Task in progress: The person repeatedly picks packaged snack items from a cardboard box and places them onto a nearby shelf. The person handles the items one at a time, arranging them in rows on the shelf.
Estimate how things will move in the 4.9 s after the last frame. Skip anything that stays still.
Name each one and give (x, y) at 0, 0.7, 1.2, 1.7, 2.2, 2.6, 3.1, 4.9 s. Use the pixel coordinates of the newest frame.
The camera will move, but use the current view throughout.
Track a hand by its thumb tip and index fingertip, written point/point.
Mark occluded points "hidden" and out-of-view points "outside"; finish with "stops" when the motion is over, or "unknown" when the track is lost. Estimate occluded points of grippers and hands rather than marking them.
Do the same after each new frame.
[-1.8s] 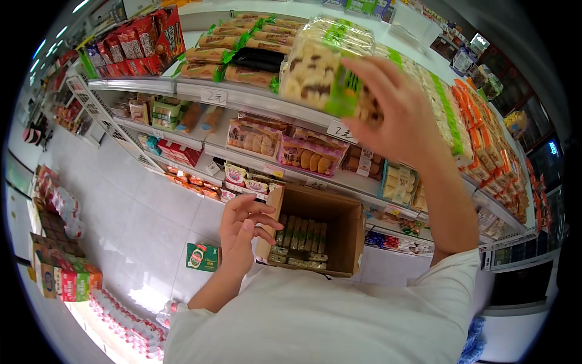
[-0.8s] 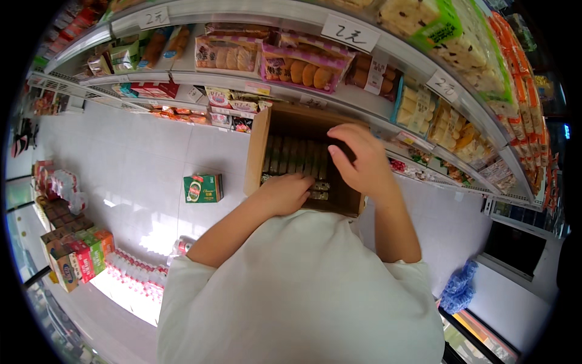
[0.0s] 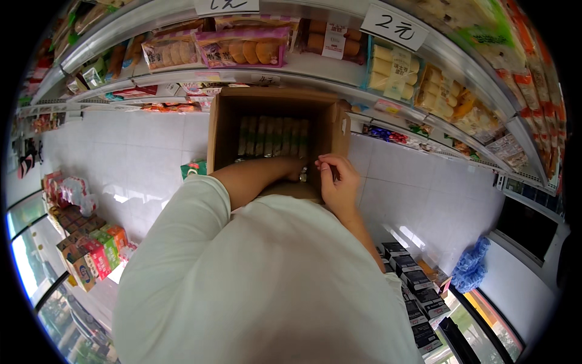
sachima snack pack with green band: (301, 172) (288, 163) (264, 155) (259, 174) (255, 155) (254, 165) (243, 139) hidden
left hand: (296, 180)/(306, 167) (279, 167)/(291, 155) (205, 174)/(203, 137) (251, 168)/(248, 124) (223, 150)/(221, 116) (210, 148)/(222, 133) (195, 125)/(211, 101) (232, 156)/(238, 143)
right hand: (326, 163)/(323, 159) (335, 148)/(334, 142) (306, 158)/(309, 120) (267, 152)/(269, 121) (296, 158)/(304, 119) (309, 150)/(296, 135) (284, 176)/(250, 137) (288, 164)/(280, 147)

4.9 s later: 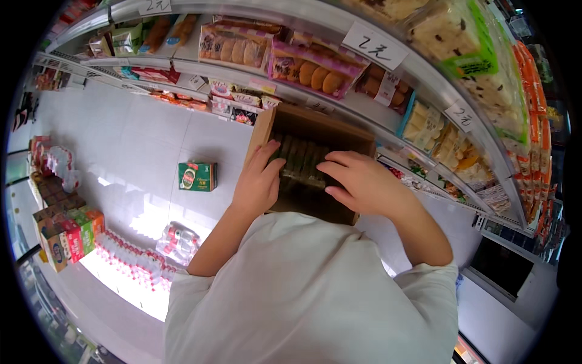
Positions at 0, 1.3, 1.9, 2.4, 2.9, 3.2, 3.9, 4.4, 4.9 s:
sachima snack pack with green band: hidden (338, 194) (353, 169) (335, 178) (332, 185) (340, 182) hidden outside hidden
left hand: (274, 172)/(283, 161) (301, 172)/(310, 142) (309, 203)/(307, 128) (296, 169)/(297, 127) (287, 160)/(296, 147) (287, 158)/(293, 136) (284, 187)/(292, 154) (280, 180)/(283, 159) (275, 165)/(279, 154)
right hand: (333, 191)/(327, 174) (372, 210)/(380, 186) (344, 205)/(354, 161) (372, 191)/(386, 150) (374, 192)/(373, 167) (364, 201)/(376, 181) unknown

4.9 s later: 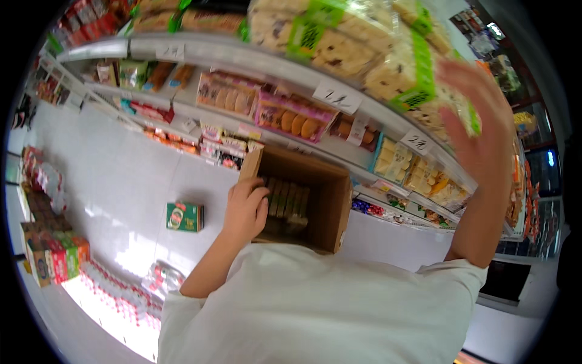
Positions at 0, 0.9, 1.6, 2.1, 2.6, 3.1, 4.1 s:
sachima snack pack with green band: hidden hidden (283, 214) (293, 199) (309, 218) (307, 223) (445, 37)
left hand: (263, 201)/(267, 191) (233, 224)/(238, 214) (245, 216)/(249, 212) (262, 202)/(253, 161) (277, 212)/(272, 176) (273, 204)/(276, 188) (250, 232)/(252, 200)
right hand: (440, 104)/(436, 76) (260, 231)/(248, 214) (306, 243)/(294, 226) (308, 244)/(309, 237) (345, 222)/(356, 190) (349, 221)/(344, 200) (453, 71)/(448, 17)

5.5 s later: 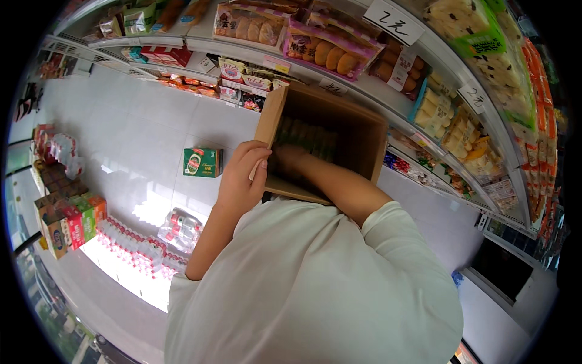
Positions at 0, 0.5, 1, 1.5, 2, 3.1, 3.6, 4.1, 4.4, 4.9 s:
sachima snack pack with green band: hidden (303, 146) (352, 117) (345, 126) (377, 151) (354, 160) (467, 124) (500, 18) (509, 32) (509, 32)
left hand: (261, 161)/(269, 153) (263, 168)/(270, 164) (316, 149)/(316, 103) (316, 176)/(300, 114) (307, 197)/(299, 112) (316, 137)/(319, 124) (294, 176)/(303, 90) (290, 169)/(307, 141) (296, 155)/(305, 143) (288, 166)/(293, 159)
right hand: (280, 170)/(279, 162) (308, 158)/(308, 142) (327, 184)/(330, 173) (331, 188)/(331, 155) (363, 180)/(377, 136) (394, 154)/(391, 138) (448, 155)/(483, 106) unknown

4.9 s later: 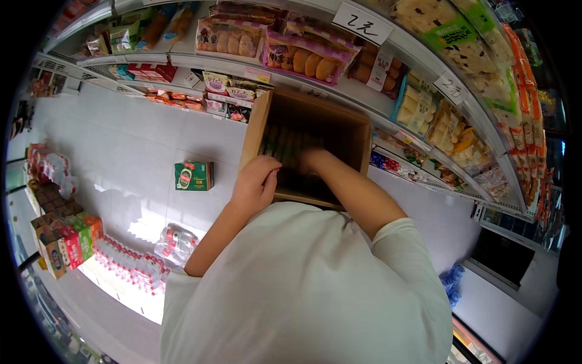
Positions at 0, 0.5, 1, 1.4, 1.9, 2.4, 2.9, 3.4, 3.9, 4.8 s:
left hand: (274, 172)/(278, 166) (274, 167)/(279, 161) (290, 132)/(299, 114) (300, 147)/(296, 108) (286, 141)/(290, 127) (285, 139)/(283, 112) (298, 154)/(306, 105) (271, 139)/(278, 115) (282, 151)/(289, 145) (264, 187)/(272, 183)
right hand: (299, 174)/(305, 168) (312, 170)/(309, 163) (368, 175)/(355, 167) (366, 167)/(366, 129) (372, 163)/(361, 145) (341, 168)/(338, 145) unknown

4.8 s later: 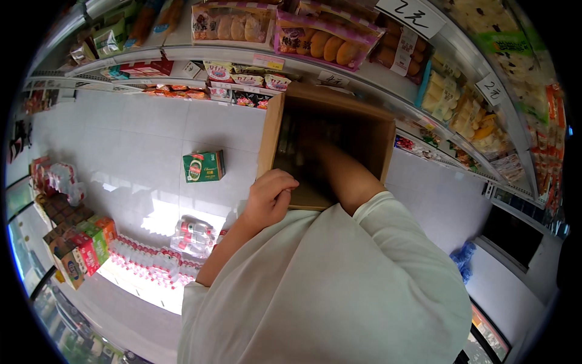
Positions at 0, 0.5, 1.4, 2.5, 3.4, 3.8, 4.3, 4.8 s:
sachima snack pack with green band: hidden hidden (340, 141) (372, 156) (338, 172) hidden hidden hidden
left hand: (286, 186)/(295, 183) (286, 184)/(294, 182) (326, 196)/(318, 134) (322, 197)/(274, 100) (278, 165)/(266, 110) (256, 179)/(256, 137) (272, 168)/(281, 156) (307, 170)/(311, 164)
right hand: (297, 135)/(298, 114) (290, 139)/(290, 132) (342, 182)/(361, 159) (396, 175)/(402, 141) (369, 181)/(357, 160) unknown

